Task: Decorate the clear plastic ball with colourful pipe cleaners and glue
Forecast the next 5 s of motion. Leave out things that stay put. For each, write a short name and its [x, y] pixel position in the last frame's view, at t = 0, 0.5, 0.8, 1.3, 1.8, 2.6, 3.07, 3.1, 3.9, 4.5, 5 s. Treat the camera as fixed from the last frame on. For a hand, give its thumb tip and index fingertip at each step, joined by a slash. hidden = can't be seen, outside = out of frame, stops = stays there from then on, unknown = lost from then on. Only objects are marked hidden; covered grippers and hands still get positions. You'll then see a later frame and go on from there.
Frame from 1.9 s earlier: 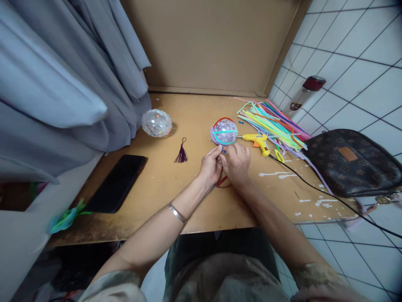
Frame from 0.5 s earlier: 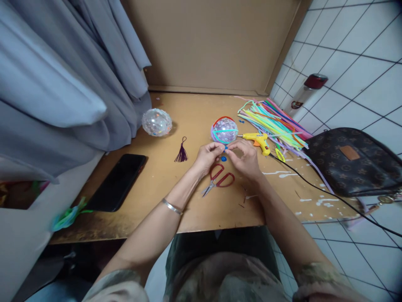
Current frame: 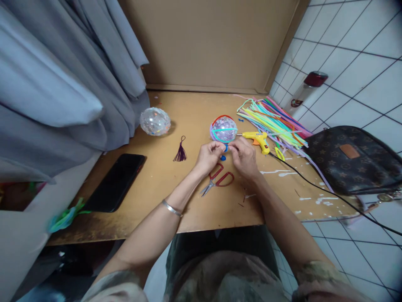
left hand: [229, 147]/[225, 152] [225, 145]/[222, 150] [224, 144]/[221, 149] [226, 147]/[223, 150] [227, 147]/[225, 151] [225, 144]/[221, 148] [223, 143]/[220, 146] [223, 143]/[220, 145] [224, 145]/[221, 150] [226, 145]/[224, 149] [228, 144]/[225, 151]
right hand: [230, 146]/[227, 150] [227, 148]/[222, 151] [221, 151]/[221, 150] [223, 151]/[223, 152] [226, 149]/[223, 145] [233, 143]/[227, 139] [229, 146]/[222, 142] [228, 147]/[221, 142] [221, 150]/[223, 152] [226, 149]/[226, 148] [226, 149]/[225, 149]

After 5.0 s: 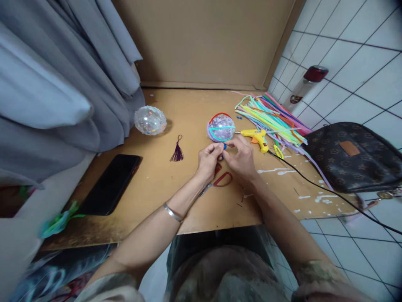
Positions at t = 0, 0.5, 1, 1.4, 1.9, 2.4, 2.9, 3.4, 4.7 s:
blue pipe cleaner coil: [225, 146] [227, 147] [225, 147] [223, 147] [219, 145] [215, 145] [212, 139] stops
yellow hot glue gun: [256, 136] [256, 136] [256, 136] [256, 136] [256, 136] [257, 135] [257, 136] [250, 125] [242, 128]
left hand: [225, 143]/[223, 150] [230, 145]/[225, 154] [226, 142]/[223, 151] [224, 144]/[222, 150] [220, 142]/[217, 148] [217, 142]/[214, 146] [215, 137]/[211, 142] [211, 135]/[208, 139] [213, 132]/[210, 140]
right hand: [223, 148]/[223, 148] [229, 143]/[226, 148] [228, 143]/[225, 149] [225, 146]/[223, 151] [224, 148]/[216, 143] [241, 138]/[242, 130] [254, 140]/[265, 139] [245, 132]/[252, 126] [240, 137]/[243, 132]

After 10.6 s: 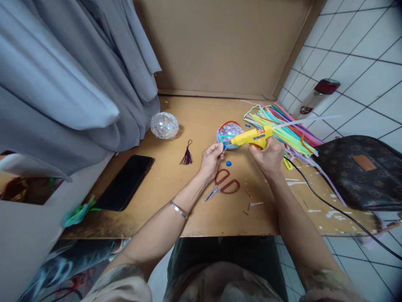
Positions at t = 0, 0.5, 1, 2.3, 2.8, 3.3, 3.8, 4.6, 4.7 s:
blue pipe cleaner coil: [224, 145] [224, 146] [223, 145] [232, 151] stops
yellow hot glue gun: [254, 135] [255, 135] [272, 134] [265, 145] stops
left hand: [226, 142]/[223, 150] [226, 142]/[223, 150] [226, 141]/[222, 148] [235, 149]/[230, 156] stops
right hand: [252, 144]/[256, 143] [252, 145]/[256, 143] [266, 140]/[273, 141] [238, 144]/[238, 147] [235, 147]/[235, 150] stops

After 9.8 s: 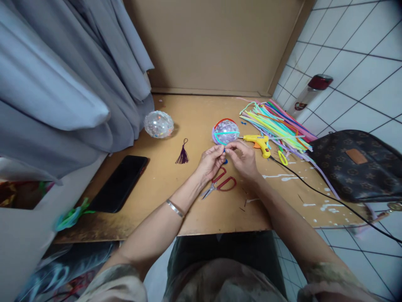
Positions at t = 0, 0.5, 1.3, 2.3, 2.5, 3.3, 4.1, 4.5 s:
left hand: [227, 146]/[223, 149] [227, 147]/[223, 150] [222, 145]/[217, 148] [222, 141]/[217, 147] [220, 140]/[215, 146] [228, 144]/[222, 153] stops
right hand: [226, 149]/[225, 152] [226, 149]/[223, 154] [223, 154]/[215, 153] [234, 148]/[227, 148] [237, 146]/[231, 146] [230, 151]/[227, 146] [230, 151]/[223, 148] [228, 154]/[221, 150]

